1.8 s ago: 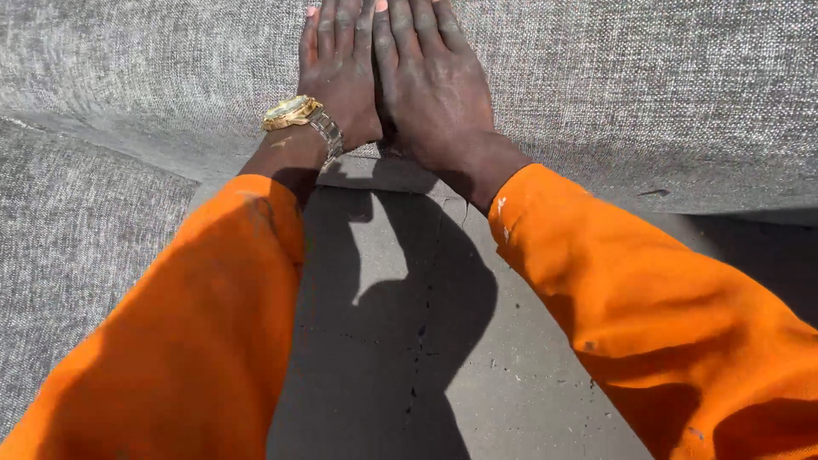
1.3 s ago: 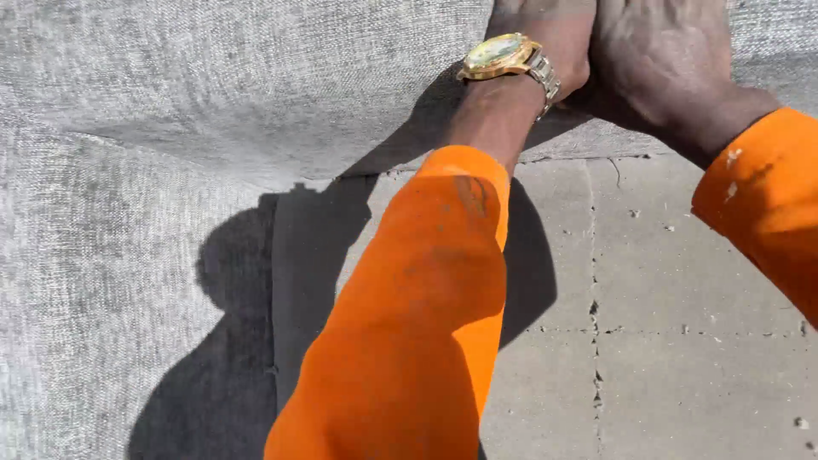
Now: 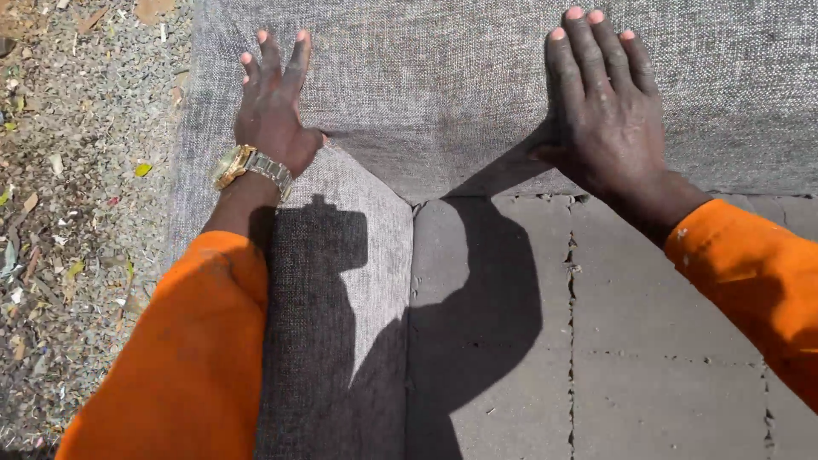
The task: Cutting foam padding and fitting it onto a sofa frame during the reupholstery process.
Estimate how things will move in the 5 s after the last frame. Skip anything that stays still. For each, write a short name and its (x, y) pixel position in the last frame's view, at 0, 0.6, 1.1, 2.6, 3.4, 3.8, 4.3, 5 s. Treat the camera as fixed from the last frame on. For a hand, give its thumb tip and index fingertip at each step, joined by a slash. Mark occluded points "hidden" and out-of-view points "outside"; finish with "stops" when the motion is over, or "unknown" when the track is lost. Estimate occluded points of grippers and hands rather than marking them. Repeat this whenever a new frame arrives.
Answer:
left hand: (299, 133)/(299, 30) (300, 156)/(233, 90) (277, 134)/(233, 85) (275, 145)/(234, 91) (270, 138)/(271, 155) outside outside outside
right hand: (532, 156)/(559, 30) (370, 257)/(395, 152) (394, 206)/(410, 198) (397, 194)/(405, 196) (401, 382)/(395, 367) outside outside (409, 453)/(408, 442)

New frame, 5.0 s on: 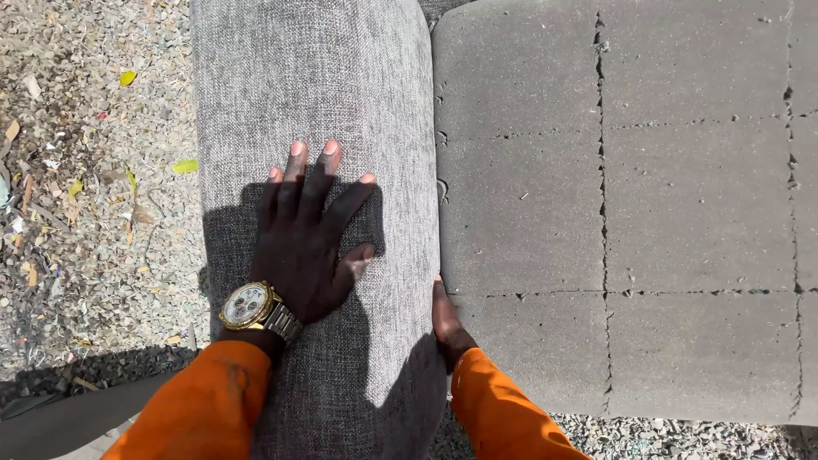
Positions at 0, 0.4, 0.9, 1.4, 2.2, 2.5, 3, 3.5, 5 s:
left hand: (372, 250)/(370, 178) (368, 266)/(369, 181) (372, 247)/(362, 187) (357, 222)/(359, 164) (336, 220)/(336, 161) (333, 222)/(336, 167) (279, 253)/(304, 157) (222, 245)/(221, 247) (193, 262)/(229, 284)
right hand: (439, 276)/(435, 281) (423, 295)/(401, 294) (384, 415)/(412, 334) (343, 286)/(384, 186) (332, 239)/(383, 179) (316, 314)/(371, 243) (279, 319)/(326, 246) outside/(235, 426) (214, 431)/(210, 361)

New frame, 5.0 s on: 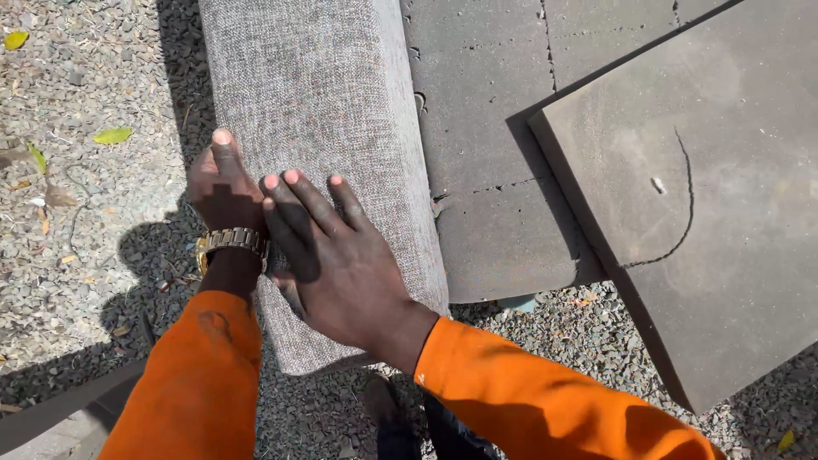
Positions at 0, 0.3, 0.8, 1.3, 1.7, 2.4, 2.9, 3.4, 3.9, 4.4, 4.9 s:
left hand: (213, 132)/(241, 173) (213, 129)/(242, 159) (216, 126)/(250, 156) (291, 246)/(251, 233) (410, 267)/(372, 196) (419, 210)/(399, 137) (421, 208)/(402, 137) (421, 191)/(404, 128) (414, 204)/(399, 137) (399, 292)/(394, 217) (300, 296)/(231, 256)
right hand: (269, 278)/(263, 199) (332, 189)/(361, 117) (316, 306)/(339, 217) (414, 268)/(441, 222) (448, 287)/(443, 265) (446, 241)/(432, 250) (438, 270)/(437, 264) (376, 288)/(427, 221) (426, 263)/(435, 210) (420, 373)/(430, 348) outside/(334, 392)

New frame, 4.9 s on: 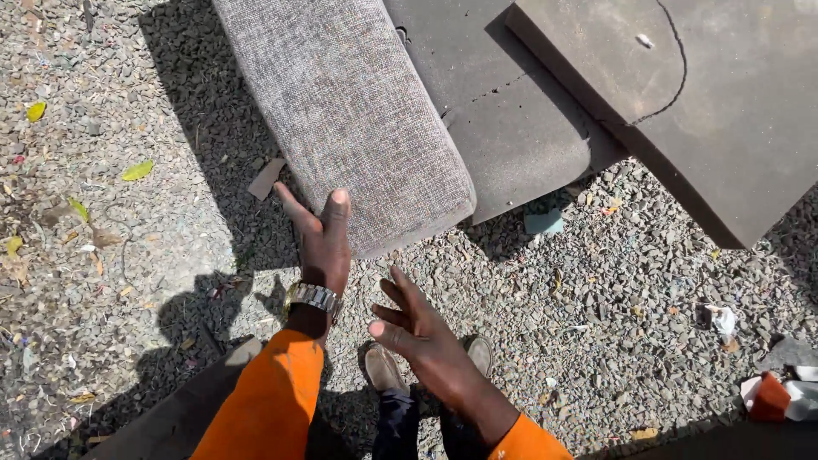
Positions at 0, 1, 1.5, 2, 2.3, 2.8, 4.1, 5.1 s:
large grey foam sheet with a curved cut: (722, 83) (722, 83) (722, 83) (722, 83) (722, 83) (722, 83) (722, 83) outside
left hand: (344, 190)/(276, 180) (412, 148)/(377, 88) (439, 160)/(440, 119) (400, 80)/(402, 39) (420, 60)/(401, 13) (403, 20)/outside (387, 22)/(376, 12) outside
right hand: (371, 329)/(396, 266) (411, 258)/(426, 190) (464, 236)/(470, 184) (419, 172)/(439, 125) (399, 94)/(404, 63) (431, 92)/(407, 53) (670, 157)/(649, 154) outside

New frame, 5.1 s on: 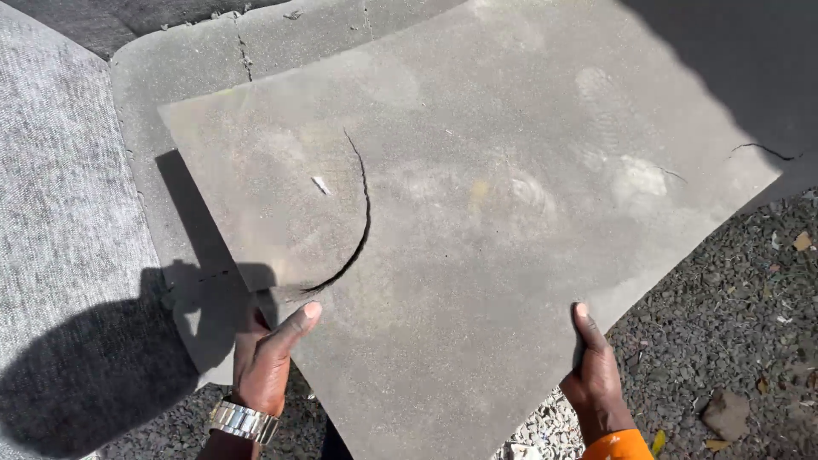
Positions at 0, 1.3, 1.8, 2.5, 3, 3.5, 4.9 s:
large grey foam sheet with a curved cut: (511, 185) (527, 161) (483, 212) (483, 170) hidden (619, 145) (483, 201)
thin hacksaw blade: hidden hidden hidden hidden (771, 242) hidden (645, 341)
left hand: (317, 305)/(279, 263) (204, 288)/(199, 290) unknown
right hand: (579, 313)/(580, 305) (660, 220)/(672, 218) (526, 363)/(547, 365) (639, 257)/(627, 282) (714, 18)/(608, 62) (561, 230)/(556, 226) (613, 367)/(585, 369)

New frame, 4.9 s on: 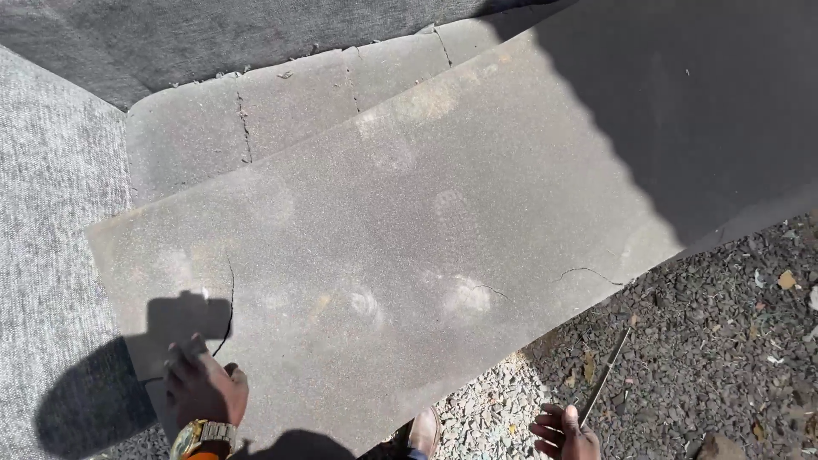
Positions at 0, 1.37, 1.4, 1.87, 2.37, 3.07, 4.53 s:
large grey foam sheet with a curved cut: (447, 236) (397, 246) (395, 245) (436, 242) (432, 246) (441, 240) (436, 196)
thin hacksaw blade: (606, 373) (332, 348) (334, 348) (299, 331) (372, 334) (453, 333) (331, 326)
left hand: (244, 374)/(198, 338) (111, 344)/(122, 336) (113, 348)/(118, 337) (200, 373)/(173, 370) (312, 416)/(321, 408) (191, 374)/(188, 379) (243, 449)/(214, 437)
right hand: (569, 397)/(545, 399) (307, 407)/(307, 404) (310, 408)/(311, 405) (275, 392)/(281, 388) (343, 403)/(353, 372) (411, 374)/(411, 368) (322, 380)/(327, 395)

